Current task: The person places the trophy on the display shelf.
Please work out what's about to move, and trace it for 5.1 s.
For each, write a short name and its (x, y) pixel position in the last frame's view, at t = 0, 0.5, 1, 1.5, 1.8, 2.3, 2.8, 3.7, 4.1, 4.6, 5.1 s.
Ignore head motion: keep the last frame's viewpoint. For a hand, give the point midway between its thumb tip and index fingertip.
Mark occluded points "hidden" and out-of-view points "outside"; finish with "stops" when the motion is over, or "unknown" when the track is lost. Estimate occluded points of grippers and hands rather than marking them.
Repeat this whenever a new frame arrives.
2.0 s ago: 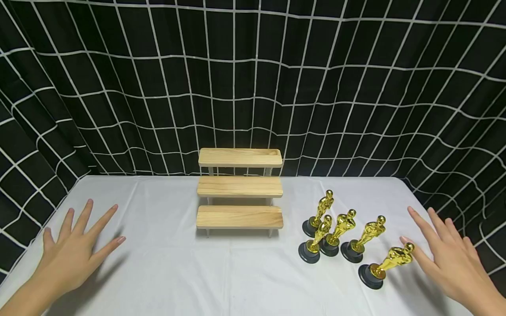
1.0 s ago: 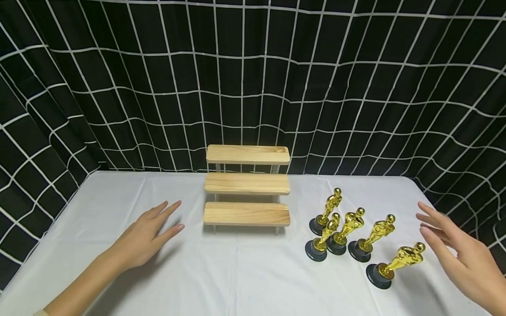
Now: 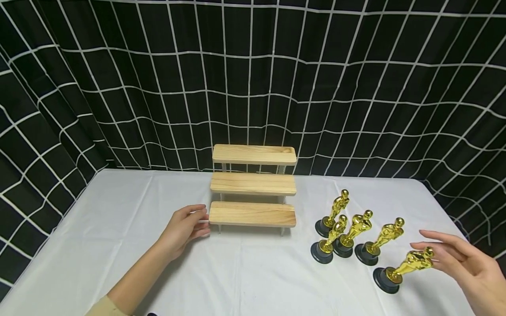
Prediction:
gold statuette trophy with black base: (401, 269) (401, 269) (401, 267) (405, 262) (405, 259) (404, 251) (402, 238) (353, 204) (334, 193) (315, 180) (307, 168)
right hand: (416, 233) (406, 244) (412, 243) (413, 237) (414, 231) (415, 220) (412, 211) (366, 181) (346, 171) (327, 157) (318, 144)

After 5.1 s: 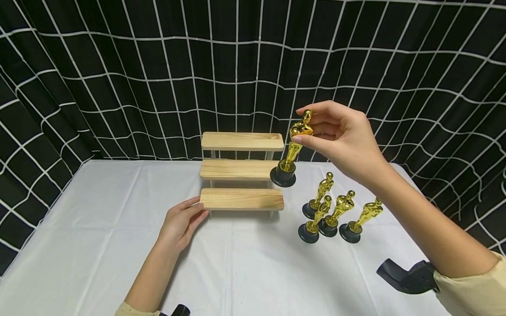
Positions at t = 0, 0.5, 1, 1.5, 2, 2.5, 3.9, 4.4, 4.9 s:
gold statuette trophy with black base: (293, 153) (286, 139) (281, 129) (270, 117) (257, 114) (248, 113) (227, 114) stops
right hand: (303, 130) (297, 119) (291, 106) (281, 96) (267, 94) (258, 93) (237, 97) (237, 97) (246, 97)

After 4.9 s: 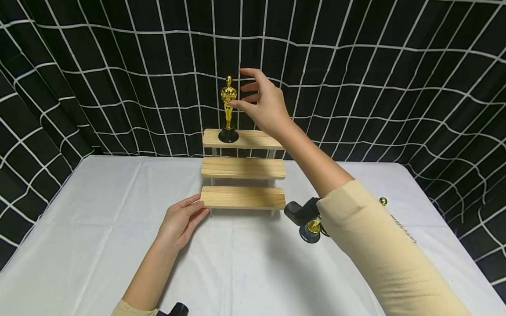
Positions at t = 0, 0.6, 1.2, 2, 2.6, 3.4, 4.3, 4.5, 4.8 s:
right hand: (249, 94) (258, 101) (269, 116) (288, 135) (300, 148) (321, 167) (327, 190) (327, 194) (327, 197)

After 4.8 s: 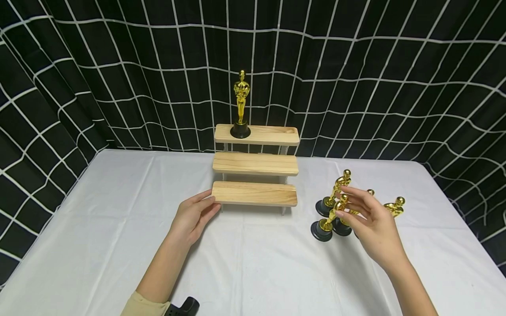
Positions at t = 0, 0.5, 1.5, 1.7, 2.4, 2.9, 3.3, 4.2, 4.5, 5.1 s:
gold statuette trophy with black base: (330, 217) (330, 217) (327, 218) (326, 217) (324, 211) (323, 203) (322, 198) (317, 182) (316, 177) (308, 162)
right hand: (341, 196) (340, 198) (337, 196) (337, 195) (336, 189) (334, 181) (332, 176) (329, 159) (328, 154) (321, 138)

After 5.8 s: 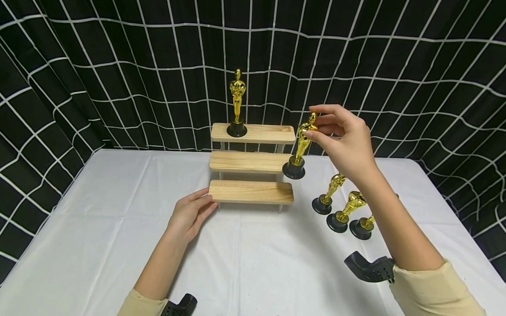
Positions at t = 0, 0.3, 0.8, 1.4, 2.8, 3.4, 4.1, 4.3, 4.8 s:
gold statuette trophy with black base: (301, 147) (299, 142) (295, 133) (289, 120) (275, 108) stops
right hand: (314, 125) (311, 120) (307, 110) (302, 99) (287, 87) (292, 88) (299, 99) (301, 101) (309, 109)

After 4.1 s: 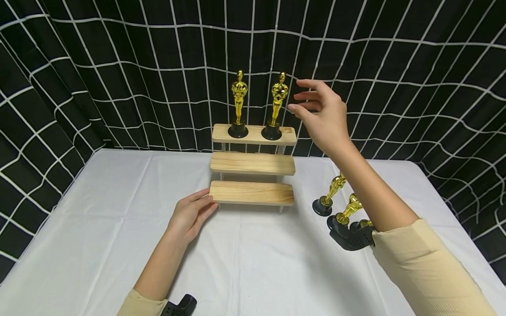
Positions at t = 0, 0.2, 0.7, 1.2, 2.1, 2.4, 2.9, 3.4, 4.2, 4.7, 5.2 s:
right hand: (300, 100) (302, 102) (310, 111) (325, 124) (357, 149) (363, 155) (373, 164) (385, 172) (390, 191) (387, 198) (386, 199)

